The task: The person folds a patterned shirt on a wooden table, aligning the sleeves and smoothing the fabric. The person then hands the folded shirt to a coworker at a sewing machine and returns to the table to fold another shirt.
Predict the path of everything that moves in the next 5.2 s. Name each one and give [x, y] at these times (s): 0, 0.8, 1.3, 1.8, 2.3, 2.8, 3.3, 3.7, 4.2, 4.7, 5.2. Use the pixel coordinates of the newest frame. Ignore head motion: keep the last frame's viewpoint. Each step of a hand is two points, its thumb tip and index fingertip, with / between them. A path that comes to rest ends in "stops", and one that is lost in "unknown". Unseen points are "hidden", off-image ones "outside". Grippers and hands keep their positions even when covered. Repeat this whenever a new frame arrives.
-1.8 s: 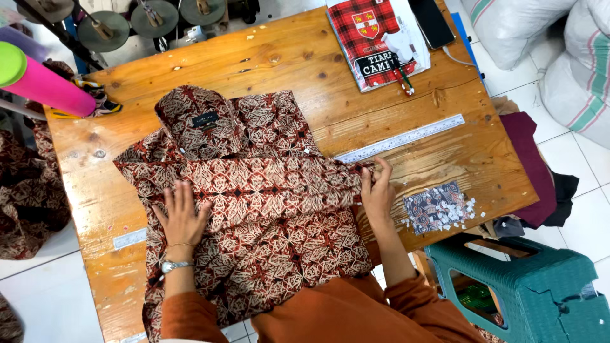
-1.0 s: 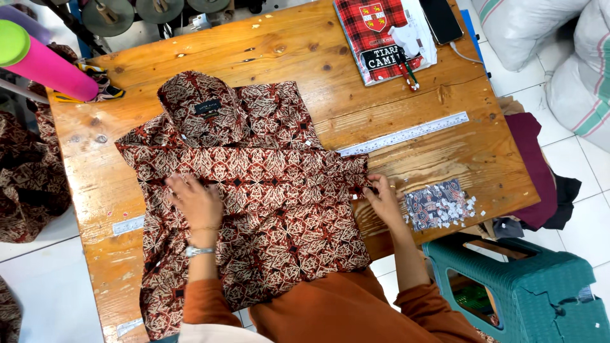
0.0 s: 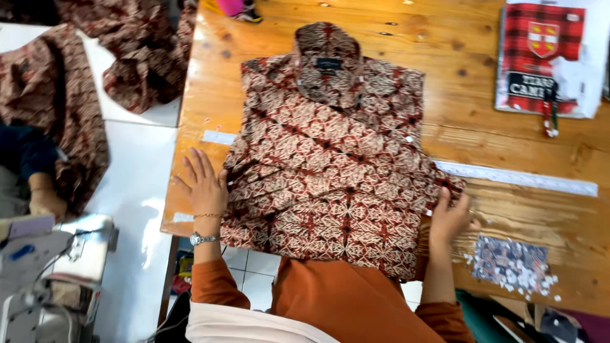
left hand: [228, 172]/[206, 152] [236, 209]/[220, 201] [237, 211]/[240, 201] [237, 212]/[239, 201] [235, 213]/[233, 199] [234, 213]/[233, 199] [234, 212]/[232, 198] [225, 211]/[211, 207] [237, 212]/[228, 214] [256, 245]/[261, 232] [247, 210]/[232, 217]
right hand: [443, 188]/[457, 194] [336, 192]/[339, 164] [334, 193]/[330, 174] [302, 202]/[305, 203] [296, 207]/[298, 209] [290, 200]/[297, 204] [304, 207]/[308, 205] [395, 170]/[383, 172] [364, 204]/[357, 178] stops

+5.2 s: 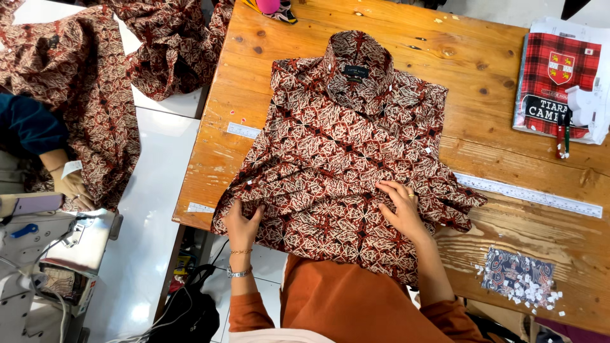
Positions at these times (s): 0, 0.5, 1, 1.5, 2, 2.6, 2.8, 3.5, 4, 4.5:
left hand: [262, 207]/[246, 212] [247, 201]/[245, 192] [249, 205]/[240, 192] [242, 205]/[236, 202] [246, 206]/[223, 196] [249, 208]/[242, 195] [250, 209]/[246, 196] [251, 209]/[245, 199] [259, 216]/[258, 211] [270, 219]/[253, 212]
right hand: [380, 206]/[377, 186] [379, 207]/[377, 186] [380, 208]/[378, 187] [379, 207]/[377, 187] [379, 207]/[377, 187] [379, 207]/[377, 187] [381, 207]/[378, 187] [327, 213]/[320, 192] stops

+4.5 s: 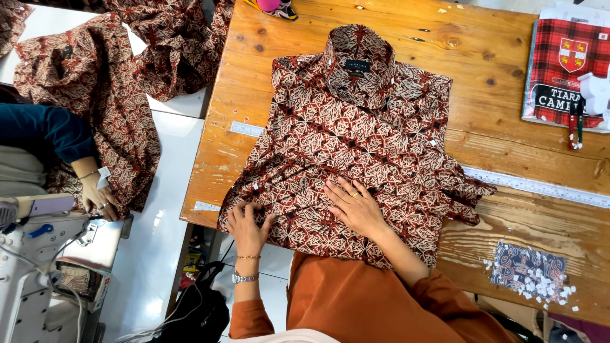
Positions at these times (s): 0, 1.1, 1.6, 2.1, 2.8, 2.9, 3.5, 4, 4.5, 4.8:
red and cream batik shirt: [350, 161] [348, 161] [348, 169] [284, 267] outside outside outside outside outside outside
left hand: [275, 216]/[258, 209] [275, 216]/[234, 199] [278, 218]/[258, 204] outside outside outside outside outside outside outside
right hand: [331, 209]/[326, 187] [368, 197]/[368, 184] [390, 163]/[405, 125] [330, 228]/[335, 208] outside outside outside outside outside outside

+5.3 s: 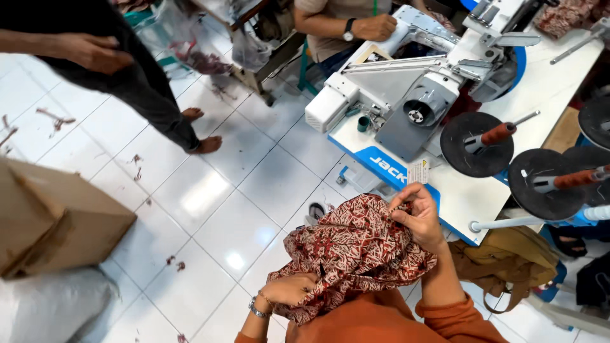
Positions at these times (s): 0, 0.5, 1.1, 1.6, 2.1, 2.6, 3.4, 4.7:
red and cream batik shirt: [351, 255] [308, 36] [317, 10] [327, 22] [331, 20] [329, 22] [329, 20] outside
left hand: [305, 298]/[312, 295] [264, 128]/[256, 138] [282, 30]/[281, 28] [300, 37]/[300, 36] [307, 36]/[305, 40] [304, 45]/[304, 47] [313, 36]/[313, 39] [344, 47]/[362, 37]
right hand: [392, 216]/[402, 200] [357, 63]/[371, 51] [370, 64]/[374, 65] [373, 72]/[378, 76] [376, 74]/[381, 77] [376, 75]/[380, 78] [374, 68]/[380, 69] [378, 66]/[385, 67]

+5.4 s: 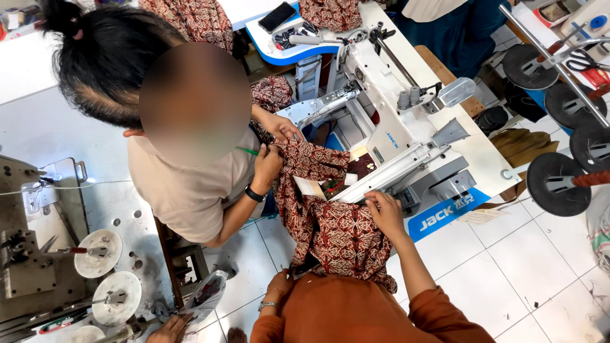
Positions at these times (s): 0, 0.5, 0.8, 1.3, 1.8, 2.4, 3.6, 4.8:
red and cream batik shirt: [334, 219] [333, 216] [332, 213] [324, 185] [315, 175] stops
left hand: [295, 273]/[292, 269] [282, 285]/[280, 281] [279, 287]/[278, 284] [276, 293]/[275, 290] [275, 300]/[274, 297] [267, 309]/[265, 305] outside [263, 333]/[269, 326]
right hand: [367, 203]/[367, 197] [365, 203]/[365, 199] [367, 205]/[366, 199] [369, 209]/[370, 203] [339, 246]/[339, 241] [339, 282]/[336, 278] outside [375, 161]/[363, 167]

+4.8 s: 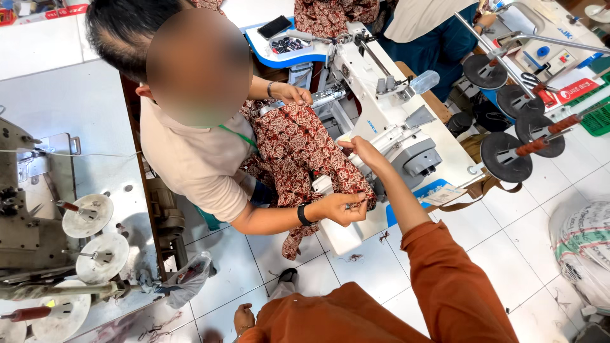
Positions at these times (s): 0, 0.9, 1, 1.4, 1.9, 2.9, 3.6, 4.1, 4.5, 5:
red and cream batik shirt: [300, 157] [300, 157] [300, 157] [297, 158] [297, 158] [304, 215] outside outside [594, 291] outside
left hand: [246, 297]/[252, 293] [244, 281]/[248, 279] [245, 281]/[249, 279] [247, 287]/[252, 285] [249, 284]/[253, 282] [265, 271]/[270, 268] outside outside outside outside
right hand: [356, 140]/[346, 147] [368, 171]/[364, 179] [364, 168]/[355, 175] [367, 179]/[355, 179] [371, 191]/[359, 190] [392, 251]/[389, 248] outside outside outside/[604, 290] outside

